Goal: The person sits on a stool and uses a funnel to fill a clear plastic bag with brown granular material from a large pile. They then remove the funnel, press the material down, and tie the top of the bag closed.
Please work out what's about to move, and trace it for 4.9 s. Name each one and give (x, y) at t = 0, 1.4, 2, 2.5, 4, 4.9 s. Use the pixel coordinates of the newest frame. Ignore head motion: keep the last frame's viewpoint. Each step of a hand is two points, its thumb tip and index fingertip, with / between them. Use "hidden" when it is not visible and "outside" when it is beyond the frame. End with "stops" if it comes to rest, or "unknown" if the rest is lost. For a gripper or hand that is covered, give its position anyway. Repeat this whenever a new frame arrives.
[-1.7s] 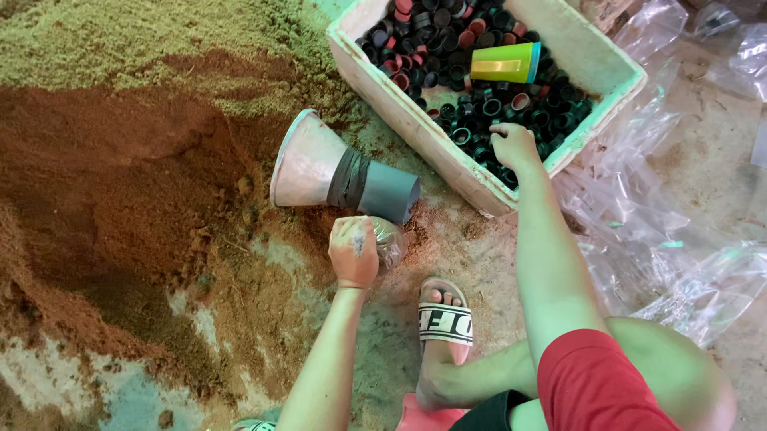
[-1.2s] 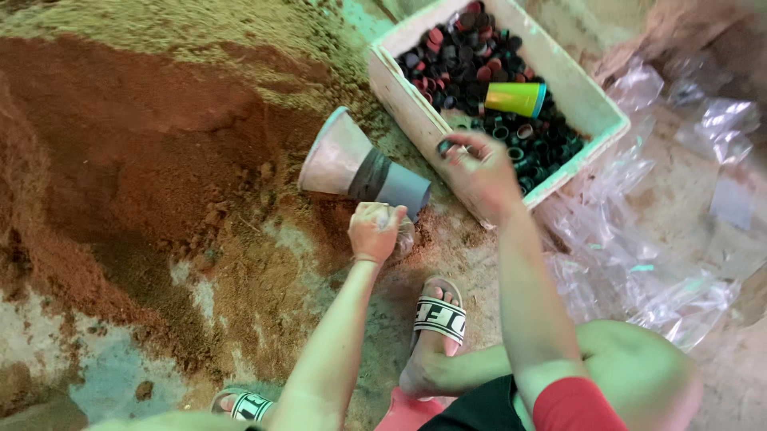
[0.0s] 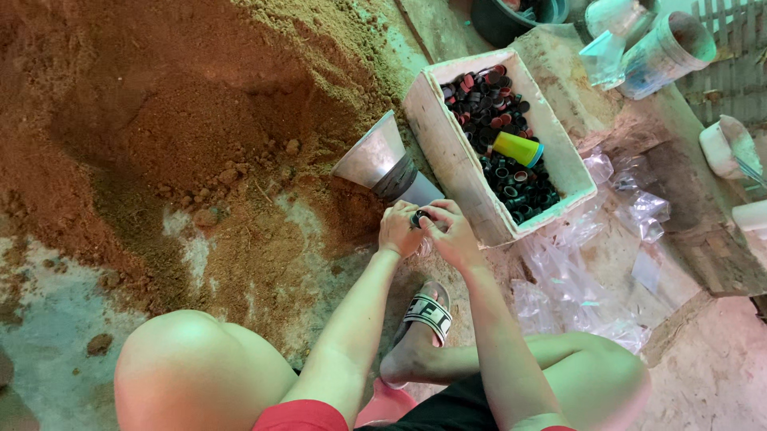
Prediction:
left hand: (426, 219)/(419, 223) (430, 232)/(424, 221) (432, 230)/(431, 212) (437, 235)/(429, 217) (430, 230)/(425, 212) (422, 229)/(420, 213)

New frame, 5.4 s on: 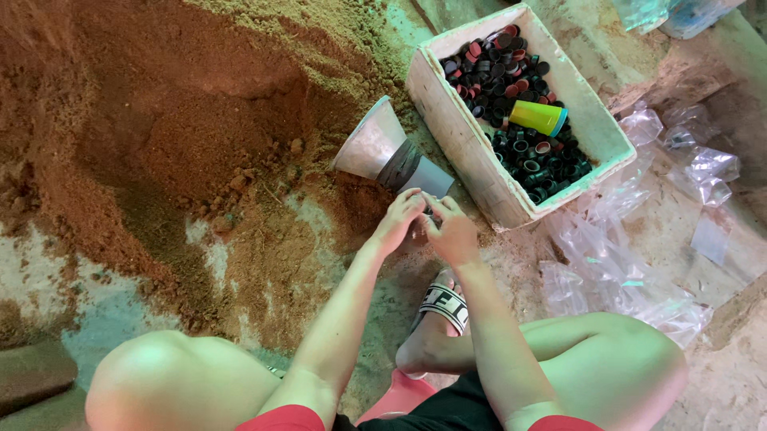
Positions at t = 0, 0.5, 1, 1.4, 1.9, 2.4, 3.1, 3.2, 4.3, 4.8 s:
clear bag filled with brown material: (419, 231) (424, 233) (424, 231) (420, 226) (421, 221) (418, 219) (421, 223) (421, 223) (431, 211) (434, 204)
left hand: (422, 208)/(427, 200) (414, 194)/(426, 194) (428, 209)/(446, 194) (419, 211)/(429, 196) (420, 215)/(424, 199) (416, 214)/(422, 198) (422, 216)/(430, 195) (423, 216)/(430, 197) (436, 219)/(431, 200) (437, 213)/(432, 201)
right hand: (420, 216)/(422, 197) (428, 212)/(426, 203) (432, 214)/(427, 202) (428, 213)/(431, 202) (433, 215)/(434, 202) (426, 217)/(427, 202) (426, 215)/(426, 202) (427, 216)/(428, 202) (500, 118)/(503, 112) (475, 120)/(476, 110)

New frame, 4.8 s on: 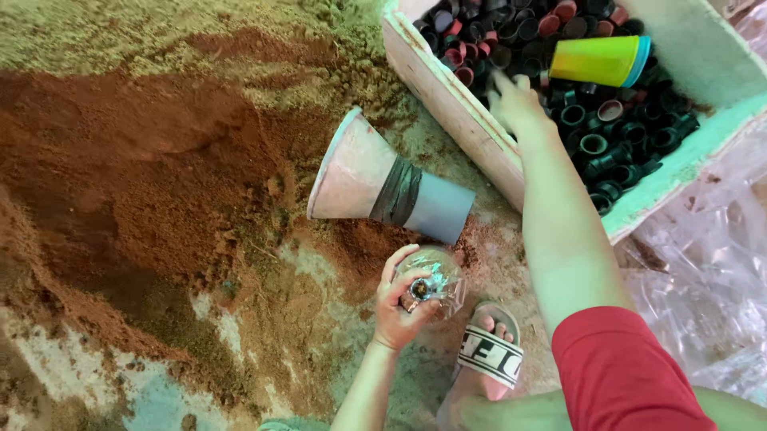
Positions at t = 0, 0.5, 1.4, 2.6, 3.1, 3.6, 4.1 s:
clear bag filled with brown material: (433, 281) (430, 278) (433, 285) (432, 286) (429, 291) (431, 300) (416, 293)
black plastic cap: hidden hidden (432, 276) (431, 275) (429, 275) (432, 285) (415, 278)
left hand: (437, 300)/(430, 273) (438, 297)/(425, 271) (450, 290)/(435, 257) (430, 284)/(410, 237) (429, 292)/(415, 252) (420, 304)/(405, 269) (410, 290)/(394, 258)
right hand: (491, 93)/(491, 73) (527, 95)/(521, 90) (426, 275)/(427, 260) (430, 284)/(448, 254) (423, 290)/(439, 261) (434, 286)/(444, 258) (405, 297)/(424, 263)

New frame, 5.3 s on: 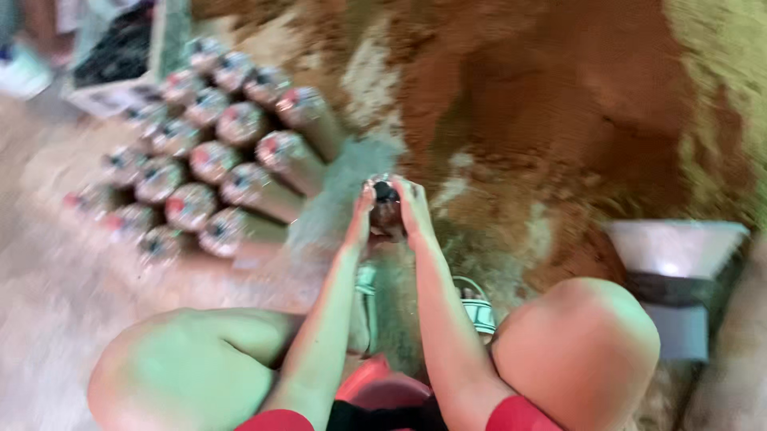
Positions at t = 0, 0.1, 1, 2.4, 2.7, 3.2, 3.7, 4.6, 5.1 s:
clear bag filled with brown material: (385, 210) (354, 215) (384, 195) (326, 167) (325, 164) (325, 164) hidden hidden hidden
black plastic cap: (383, 190) (349, 197) (380, 179) (321, 154) (317, 151) (317, 151) hidden hidden hidden
left hand: (372, 180)/(371, 188) (336, 191)/(338, 196) (382, 188)/(368, 180) (313, 157)/(302, 170) (316, 187)/(320, 193) (361, 231)/(372, 240) (520, 227)/(503, 239) (610, 336)/(608, 346) outside
right hand: (383, 173)/(391, 178) (348, 184)/(361, 189) (382, 195)/(406, 197) (324, 175)/(341, 196) (334, 188)/(342, 203) (324, 229)/(356, 212) (510, 245)/(535, 235) (563, 334)/(569, 333) outside

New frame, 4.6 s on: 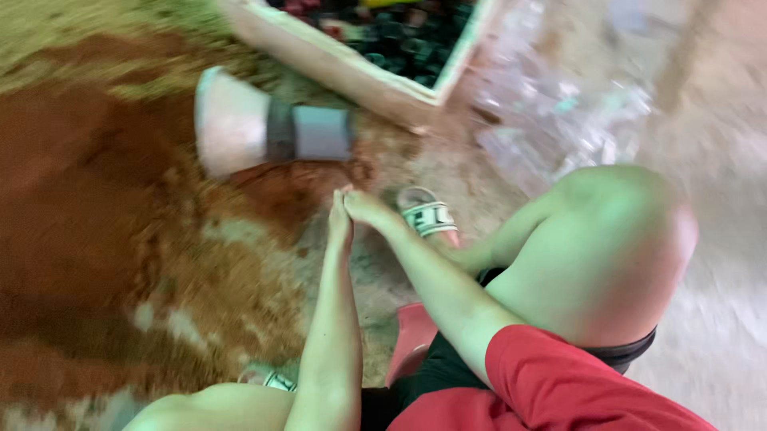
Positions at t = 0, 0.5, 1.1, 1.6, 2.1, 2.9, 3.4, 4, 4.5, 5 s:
empty clear plastic bag: hidden (529, 142) (551, 113) (445, 87) (237, 178) (186, 284) (216, 252) (185, 236) (191, 250) (275, 309)
left hand: (339, 186)/(352, 182) (446, 160)/(451, 163) (525, 177)/(507, 150) (419, 127)/(415, 109) (206, 196)/(198, 188) (153, 302)/(154, 297) (210, 303)/(177, 248) (215, 283)/(172, 228) (233, 276)/(199, 239) (238, 287)/(246, 287)
right hand: (355, 200)/(355, 192) (516, 156)/(528, 154) (555, 120)/(558, 111) (446, 86)/(447, 73) (232, 252)/(223, 189) (174, 255)/(171, 252) (199, 217)/(196, 213) (214, 259)/(187, 258) (224, 258)/(208, 258) (230, 239)/(212, 234)

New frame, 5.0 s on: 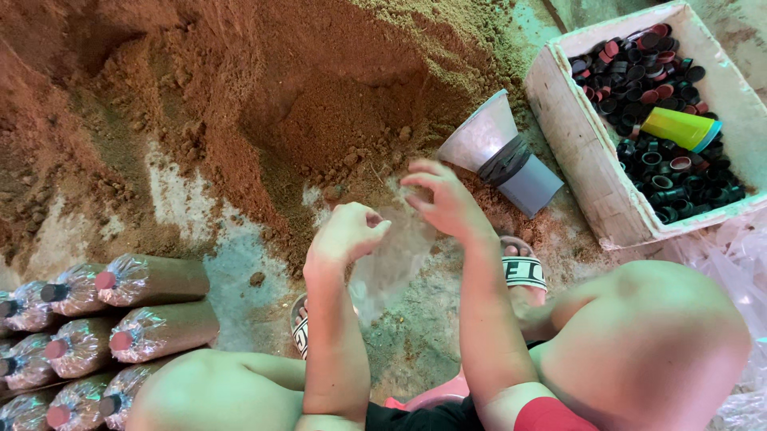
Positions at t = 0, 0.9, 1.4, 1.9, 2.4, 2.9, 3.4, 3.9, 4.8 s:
empty clear plastic bag: (389, 263) (405, 297) (409, 300) (416, 299) (416, 285) (408, 294) (411, 294) (425, 293) (426, 291)
funnel with taped gray spout: (501, 153) (490, 155) (436, 149) (438, 148) (443, 166) (432, 167) (430, 167) (425, 157) (426, 150)
left hand: (385, 227)/(385, 233) (409, 238)/(410, 237) (421, 234)/(423, 233) (426, 230)/(425, 233) (423, 231)/(426, 231) (417, 240)/(409, 234) (404, 221)/(407, 232) (407, 205)/(412, 222) (408, 203)/(402, 205)
right hand: (405, 196)/(397, 183) (516, 189)/(524, 196) (429, 188)/(433, 198) (440, 190)/(436, 200) (463, 215)/(485, 221) (408, 215)/(443, 215) (426, 202)/(442, 216) (448, 212)/(443, 221) (440, 193)/(435, 213)

